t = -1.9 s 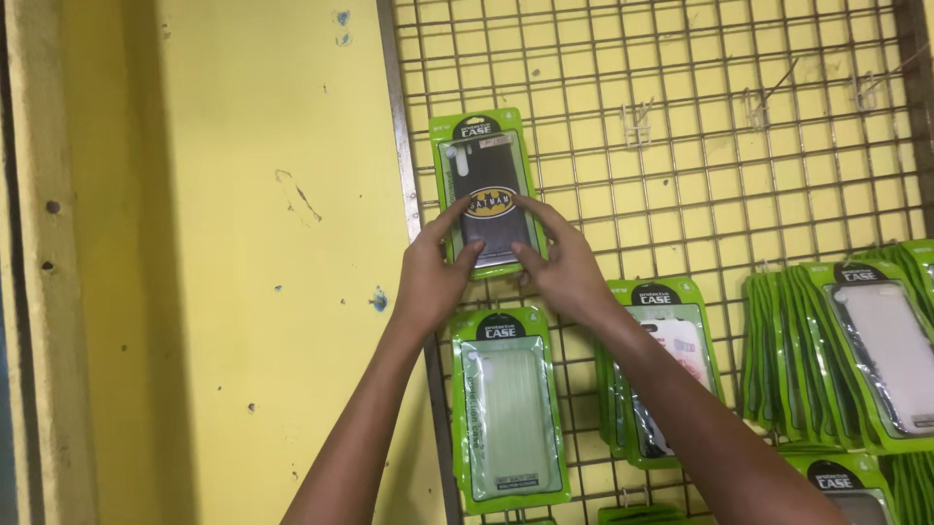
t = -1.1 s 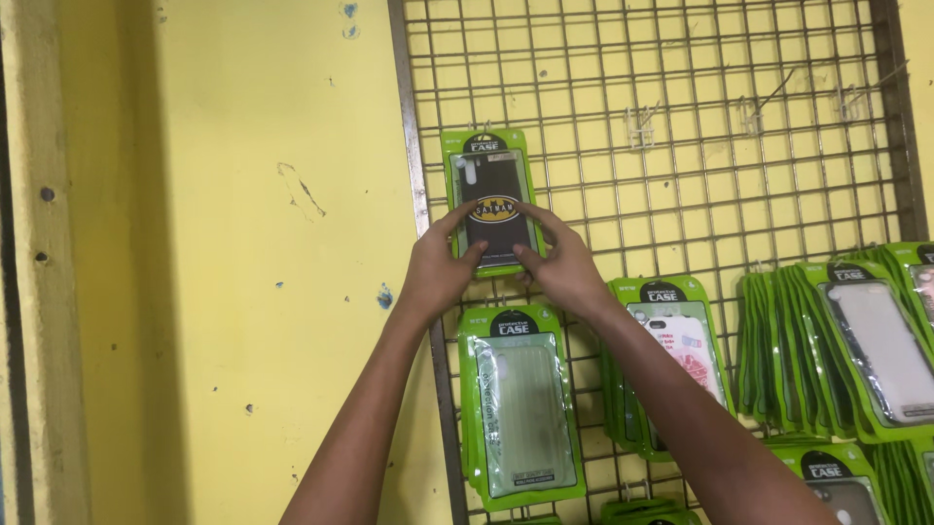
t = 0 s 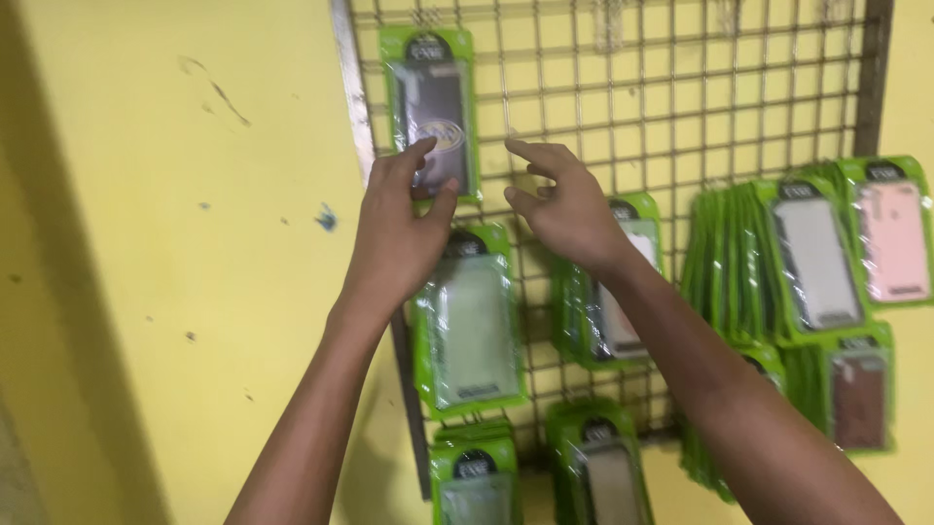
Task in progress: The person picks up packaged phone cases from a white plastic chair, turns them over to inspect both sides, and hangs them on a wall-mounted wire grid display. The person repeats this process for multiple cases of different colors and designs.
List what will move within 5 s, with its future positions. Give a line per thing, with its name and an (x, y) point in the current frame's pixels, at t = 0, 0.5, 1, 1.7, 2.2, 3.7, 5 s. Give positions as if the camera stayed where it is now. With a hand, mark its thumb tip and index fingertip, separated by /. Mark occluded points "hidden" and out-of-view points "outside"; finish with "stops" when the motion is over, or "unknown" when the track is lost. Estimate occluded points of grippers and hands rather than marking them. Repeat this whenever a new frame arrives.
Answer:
left hand: (455, 186)/(432, 138) outside/(746, 486) outside outside outside outside outside
right hand: (511, 196)/(511, 143) outside/(829, 505) outside outside outside outside outside

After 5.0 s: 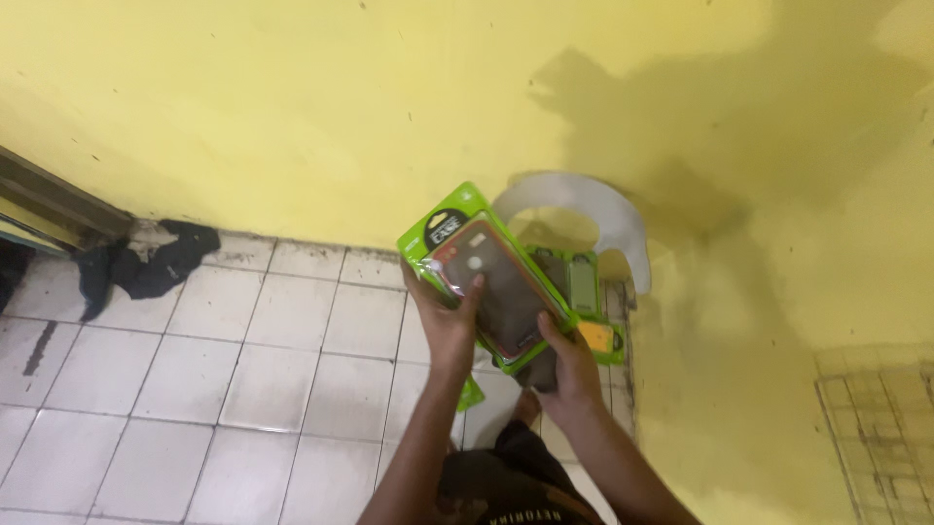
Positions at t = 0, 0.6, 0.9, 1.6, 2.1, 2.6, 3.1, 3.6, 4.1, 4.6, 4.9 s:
red-edged gray phone case in green packaging: (489, 283) (471, 339) (448, 248) (488, 267) (544, 282) (528, 304) (475, 380) (310, 459) (100, 498) outside outside
dark gray wiping cloth: (537, 370) (463, 232) (462, 263) (572, 295) (557, 264) (551, 261) (556, 285) (556, 285) hidden hidden hidden
left hand: (475, 282)/(424, 257) (432, 270)/(473, 250) (428, 259)/(462, 236) (449, 251)/(477, 236) (522, 261)/(517, 262) (502, 284)/(504, 287) (448, 369)/(448, 362) (261, 485)/(258, 467) outside/(11, 513) outside outside
right hand: (538, 321)/(530, 305) (459, 297)/(456, 243) (458, 312)/(450, 261) (598, 320)/(572, 295) (576, 271)/(573, 269) (575, 279)/(579, 267) (476, 336)/(469, 334) (299, 418)/(306, 415) (65, 451)/(64, 451) outside outside

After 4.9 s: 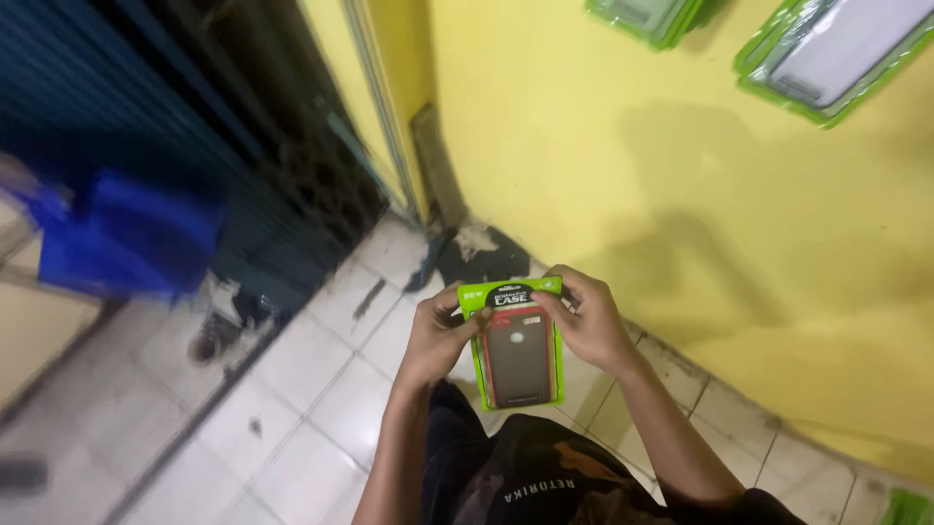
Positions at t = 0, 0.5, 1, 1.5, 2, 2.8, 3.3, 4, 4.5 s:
red-edged gray phone case in green packaging: (517, 346) (681, 137) hidden hidden hidden hidden hidden hidden hidden
left hand: (489, 312)/(495, 303) (652, 107)/(658, 53) unknown
right hand: (534, 296)/(539, 299) (669, 205)/(695, 173) unknown

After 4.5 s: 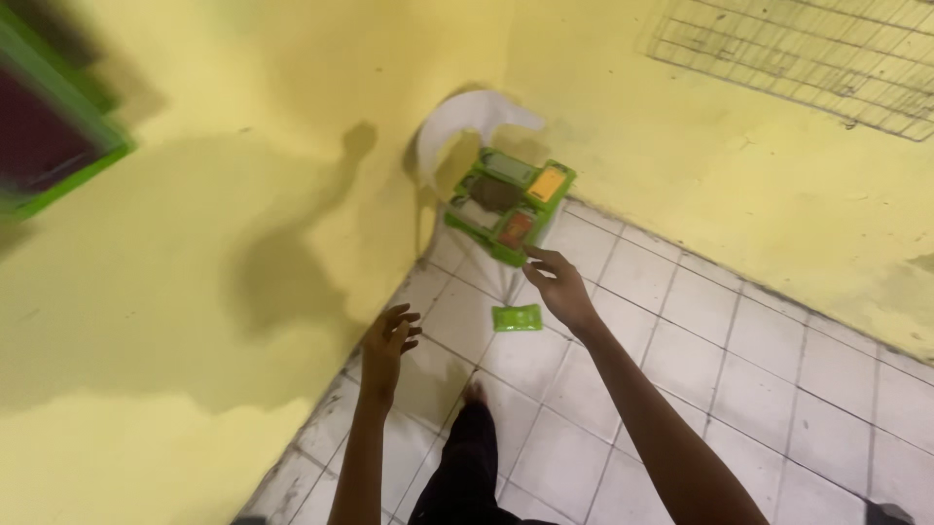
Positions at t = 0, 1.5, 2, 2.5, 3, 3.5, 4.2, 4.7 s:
pale green phone case in green packaging: (508, 169) (472, 153) (477, 223) (501, 218) (510, 209) (459, 229) (465, 243) (524, 264)
dark gray wiping cloth: (495, 194) (458, 189) (465, 190) (477, 166) (469, 162) (547, 203) (515, 211) (447, 264)
left hand: (403, 322)/(407, 307) (473, 167)/(459, 163) (469, 204)/(463, 215) (487, 206)/(484, 210) (487, 198)/(484, 177) (444, 231)/(445, 206) (470, 237)/(457, 235) (491, 280)/(460, 248)
right hand: (526, 269)/(527, 251) (484, 159)/(477, 126) (475, 183)/(466, 156) (485, 165)/(475, 131) (493, 172)/(465, 158) (552, 186)/(528, 188) (526, 206)/(511, 208) (507, 281)/(445, 258)

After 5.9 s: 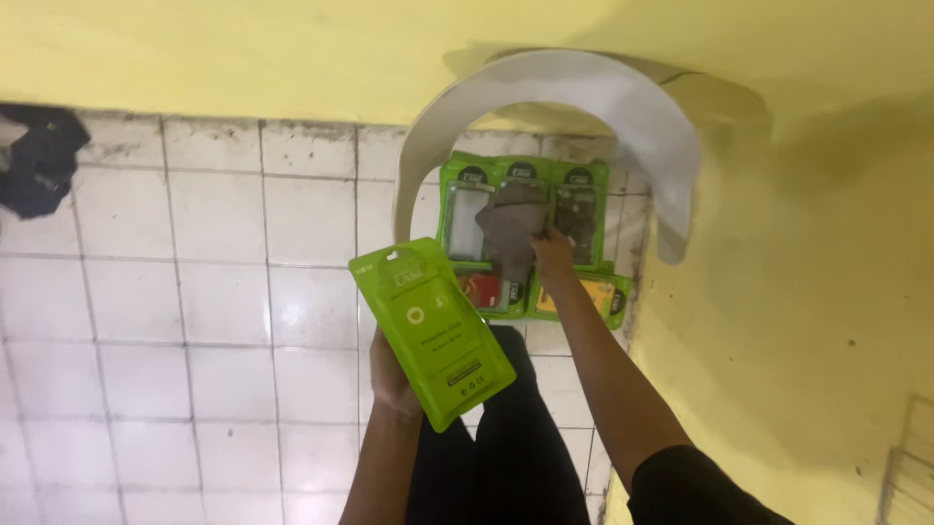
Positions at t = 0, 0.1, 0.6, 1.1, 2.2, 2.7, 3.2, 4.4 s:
pale green phone case in green packaging: (433, 334) (435, 343) (421, 403) outside outside hidden hidden hidden
dark gray wiping cloth: (512, 227) (513, 231) (518, 269) stops
left hand: (396, 301)/(437, 280) (415, 306)/(444, 286) (411, 399)/(411, 382) outside outside unknown
right hand: (532, 234)/(534, 227) (528, 242)/(537, 231) (467, 342)/(454, 316) outside unknown

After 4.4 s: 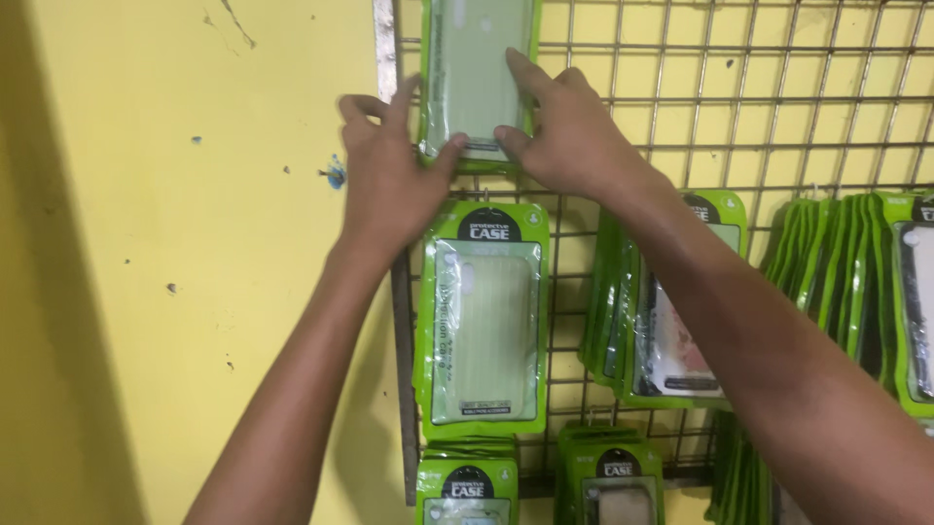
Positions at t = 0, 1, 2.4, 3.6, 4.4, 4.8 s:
left hand: (458, 139)/(408, 69) outside outside outside outside outside
right hand: (501, 137)/(518, 44) outside outside outside outside outside

